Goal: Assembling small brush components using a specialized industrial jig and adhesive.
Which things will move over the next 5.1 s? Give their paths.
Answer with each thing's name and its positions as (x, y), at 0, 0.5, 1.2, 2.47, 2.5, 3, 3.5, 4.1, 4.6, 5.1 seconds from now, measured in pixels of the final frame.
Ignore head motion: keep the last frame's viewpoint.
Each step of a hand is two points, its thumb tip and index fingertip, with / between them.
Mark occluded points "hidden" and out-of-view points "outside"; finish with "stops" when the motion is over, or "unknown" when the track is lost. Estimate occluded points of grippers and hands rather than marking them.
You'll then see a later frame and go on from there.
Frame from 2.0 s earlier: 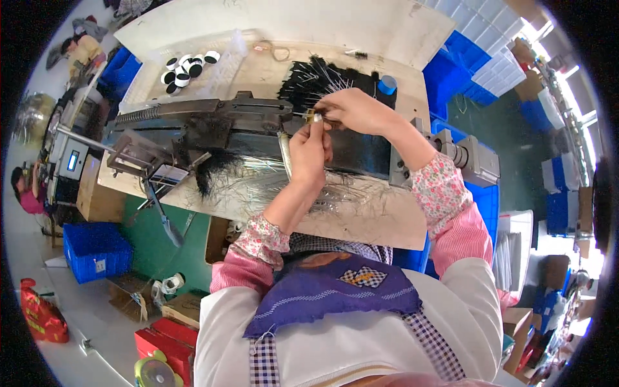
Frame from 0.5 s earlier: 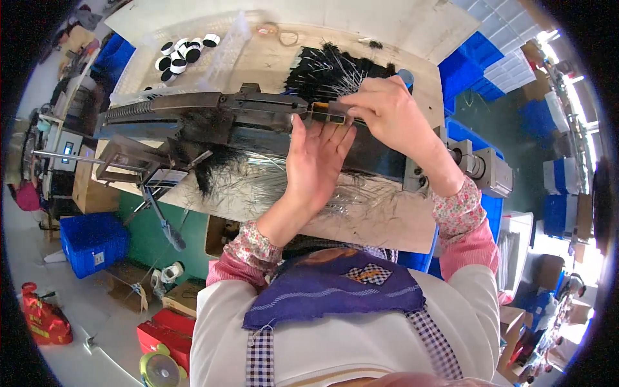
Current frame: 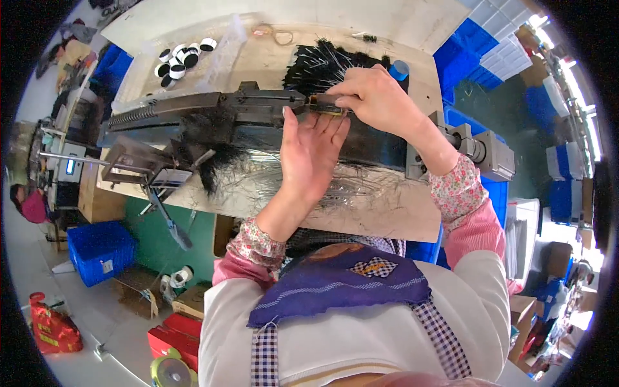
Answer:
small yellow bristle holder: (327, 105) (325, 108) (351, 129) (361, 141) (361, 141) (361, 141) (361, 141) (361, 141) (369, 157) (376, 172)
flat grey metal plate: (329, 101) (335, 90) (381, 191) (416, 115) (412, 112) (352, 126) (374, 112) (306, 101) (332, 146) (377, 162)
silver clamp lever: (316, 161) (316, 161) (316, 161) (316, 161) (316, 161) (246, 128) (299, 153) stops
wire-stem brush: (318, 108) (318, 108) (318, 108) (318, 108) (318, 108) (340, 115) hidden hidden hidden hidden
wire-stem brush: hidden hidden hidden hidden hidden hidden (361, 125) (309, 105) (329, 109) (329, 109)
left hand: (284, 108)/(331, 105) (283, 104)/(324, 108) (341, 133)/(349, 128) (290, 165)/(295, 166) (281, 163)/(288, 165) (212, 136)/(213, 144) (359, 128)/(355, 128) (262, 135)/(279, 144) (252, 164)/(259, 174) (248, 146)/(260, 149)
right hand: (340, 100)/(332, 90) (347, 103)/(347, 88) (387, 197)/(386, 185) (393, 113)/(389, 106) (395, 107)/(393, 101) (369, 129)/(365, 124) (367, 122)/(368, 111) (313, 108)/(310, 101) (340, 141)/(331, 131) (375, 160)/(387, 153)

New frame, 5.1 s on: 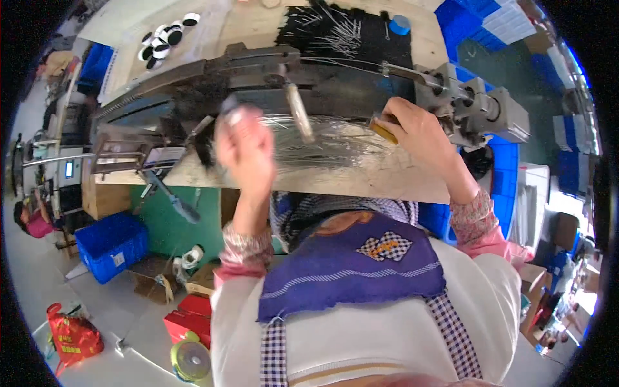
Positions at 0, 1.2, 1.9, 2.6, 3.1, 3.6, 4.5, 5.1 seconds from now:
small yellow bristle holder: (384, 130) (338, 61) (321, 61) (321, 60) (320, 65) (352, 93) stops
flat grey metal plate: (385, 119) (338, 46) (319, 55) (333, 26) (356, 92) (366, 133) (406, 137) (354, 72)
silver clamp lever: (299, 112) (299, 112) (299, 112) (299, 112) (299, 112) (299, 112) (299, 112) (281, 79)
left hand: (238, 110)/(252, 112) (312, 51)/(355, 53) (278, 65)/(329, 54) (265, 68)/(320, 61) (288, 57)/(320, 61) (321, 150)/(344, 131) (387, 153)/(376, 91) (298, 94)/(312, 98)
right hand: (382, 116)/(395, 109) (339, 53)/(324, 37) (339, 54)/(332, 49) (355, 44)/(351, 26) (342, 78)/(344, 61) (369, 142)/(368, 131) (428, 140)/(420, 125) (377, 72)/(364, 63)

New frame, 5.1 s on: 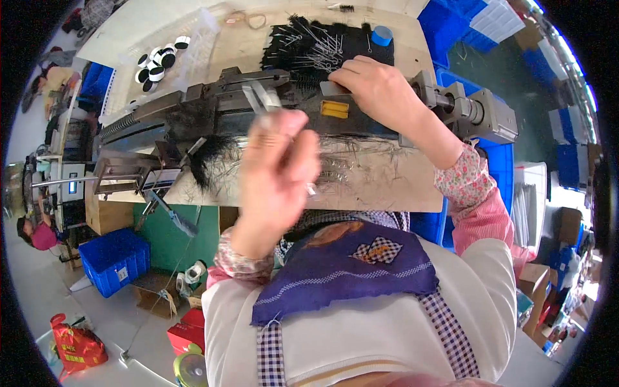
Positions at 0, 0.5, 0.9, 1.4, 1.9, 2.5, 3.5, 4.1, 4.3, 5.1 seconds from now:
small yellow bristle holder: (335, 109) (335, 109) (335, 109) (335, 109) (336, 101) (398, 158) (308, 74) (297, 78) stops
flat grey metal plate: (333, 88) (320, 48) (309, 78) (285, 80) (334, 90) (402, 146) (313, 58) (298, 95) (316, 75) (300, 62)
silver clamp lever: (263, 102) (218, 128) (218, 128) (278, 122) (281, 132) stops
wire-stem brush: hidden (349, 91) (298, 81) (279, 80) (290, 82) stops
left hand: (273, 117)/(287, 119) (351, 104)/(348, 107) (271, 93)/(279, 85) (294, 122)/(293, 121) (188, 150)/(206, 150) (346, 88)/(351, 103) (300, 76)/(316, 88) (261, 85)/(319, 74) (256, 92)/(312, 79) (250, 86)/(305, 73)
right hand: (355, 86)/(341, 79) (331, 55)/(330, 50) (310, 85)/(301, 72) (287, 83)/(287, 74) (342, 94)/(344, 89) (393, 151)/(402, 140) (318, 66)/(308, 64) (320, 96)/(299, 82) (328, 69)/(320, 59) (309, 60)/(303, 54)

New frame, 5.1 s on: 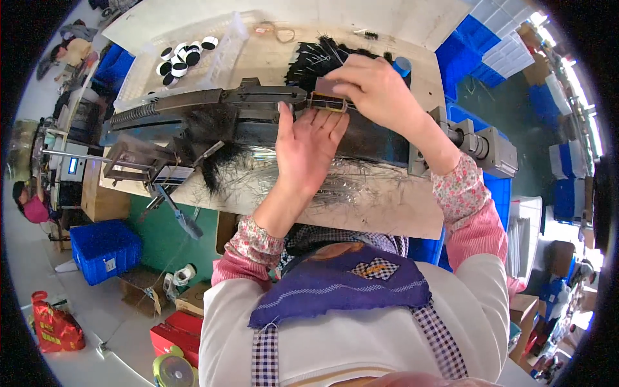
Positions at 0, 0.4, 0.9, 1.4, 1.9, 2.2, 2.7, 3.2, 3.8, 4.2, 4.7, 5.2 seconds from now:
small yellow bristle holder: (328, 103) (319, 105) (334, 114) (365, 128) (365, 128) (365, 128) (365, 128) (365, 128) (364, 140) (363, 148) (362, 156) (421, 132)
flat grey metal plate: (329, 87) (341, 120) (351, 150) (357, 173) (440, 167) (401, 138) (358, 119) (363, 94) (315, 98) (315, 114) (359, 146) hidden
silver clamp lever: (306, 152) (306, 152) (306, 152) (306, 152) (306, 152) (306, 152) (282, 119) (237, 141) (237, 141) (298, 144) (307, 152) (307, 152)
blue-handled lever: (189, 225) (189, 225) (189, 225) (189, 225) (171, 210) (186, 232) stops
wire-stem brush: (327, 102) (327, 102) (327, 102) (327, 102) (327, 102) (327, 102) (341, 107) hidden hidden hidden hidden hidden
wire-stem brush: hidden hidden hidden hidden hidden hidden hidden (369, 118) (311, 99) (321, 102) (335, 106) (335, 106)
left hand: (278, 102)/(331, 98) (278, 110)/(324, 109) (312, 110)/(335, 108) (243, 203)/(223, 176) (199, 214)/(170, 203) (331, 197)/(334, 195) (258, 128)/(270, 127) (361, 125)/(357, 123) (251, 126)/(282, 131) (302, 153)/(293, 155) (209, 162)/(221, 163) (343, 110)/(350, 126)
right hand: (338, 87)/(332, 80) (346, 113)/(348, 101) (363, 158)/(359, 139) (368, 180)/(365, 171) (419, 161)/(420, 156) (380, 145)/(378, 133) (375, 123)/(366, 114) (366, 100)/(366, 86) (312, 106)/(313, 93) (329, 117)/(318, 105) (371, 147)/(375, 140) (418, 134)/(420, 126)

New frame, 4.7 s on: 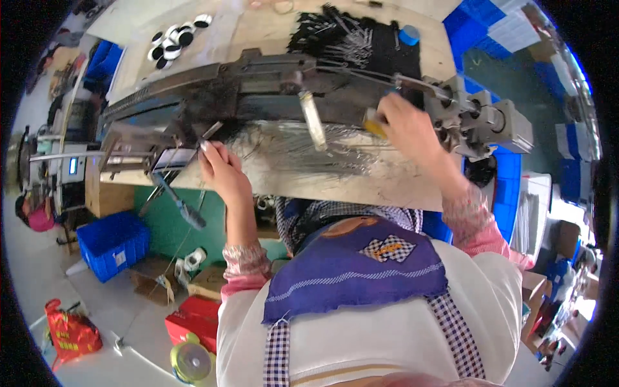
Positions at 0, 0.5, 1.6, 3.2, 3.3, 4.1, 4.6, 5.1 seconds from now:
small yellow bristle holder: (375, 125) (440, 101) (340, 71) (368, 96) (372, 96) (385, 95) stops
flat grey metal plate: (372, 114) hidden (347, 61) (403, 153) (403, 153) (431, 162) (429, 133) (374, 72)
silver clamp lever: (312, 120) (312, 120) (312, 120) (312, 120) (312, 120) (312, 120) (312, 120) (328, 102)
left hand: (210, 138)/(223, 138) (356, 76)/(364, 93) (295, 71)/(351, 65) (357, 92)/(363, 94) (363, 94)/(367, 97) (260, 175)/(210, 149) (332, 181)/(336, 190) (336, 105)/(342, 119)
right hand: (385, 115)/(389, 108) (438, 103)/(439, 95) (366, 69)/(351, 58) (403, 161)/(407, 152) (404, 162)/(410, 155) (439, 169)/(441, 155) (411, 136)/(415, 124) (385, 85)/(393, 76)

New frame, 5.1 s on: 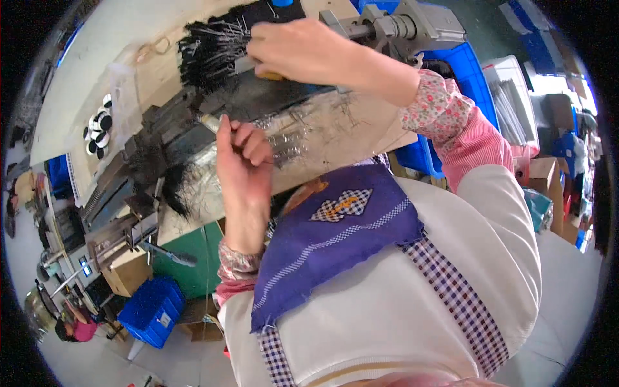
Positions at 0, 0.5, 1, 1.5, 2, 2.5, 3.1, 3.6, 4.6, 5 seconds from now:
small yellow bristle holder: (271, 75) (271, 75) (271, 75) (271, 75) (271, 75) (271, 75) hidden hidden (222, 52) (228, 76)
flat grey metal plate: (245, 65) (226, 60) (383, 147) (329, 64) (241, 70) (231, 62) (197, 98) (271, 69) (211, 48) (220, 53)
silver clamp lever: (212, 125) (157, 177) (157, 177) (157, 177) (157, 177) (157, 177) (205, 141) (204, 146) stops
wire-stem brush: hidden hidden hidden (272, 104) (224, 79) (193, 89) (188, 104) (199, 95) stops
left hand: (221, 122)/(234, 129) (169, 195)/(195, 210) (267, 138)/(285, 159) (270, 120)/(269, 117) (222, 88)/(220, 87) (196, 103)/(194, 95) (221, 120)/(239, 124) (154, 198)/(174, 188) (219, 85)/(236, 91) (218, 85)/(234, 89)
right hand: (262, 69)/(265, 56) (250, 57)/(242, 49) (390, 155)/(386, 139) (304, 82)/(302, 72) (250, 75)/(248, 69) (222, 82)/(215, 79) (209, 97)/(204, 94) (282, 69)/(271, 53) (237, 40)/(225, 37) (231, 68)/(226, 67)

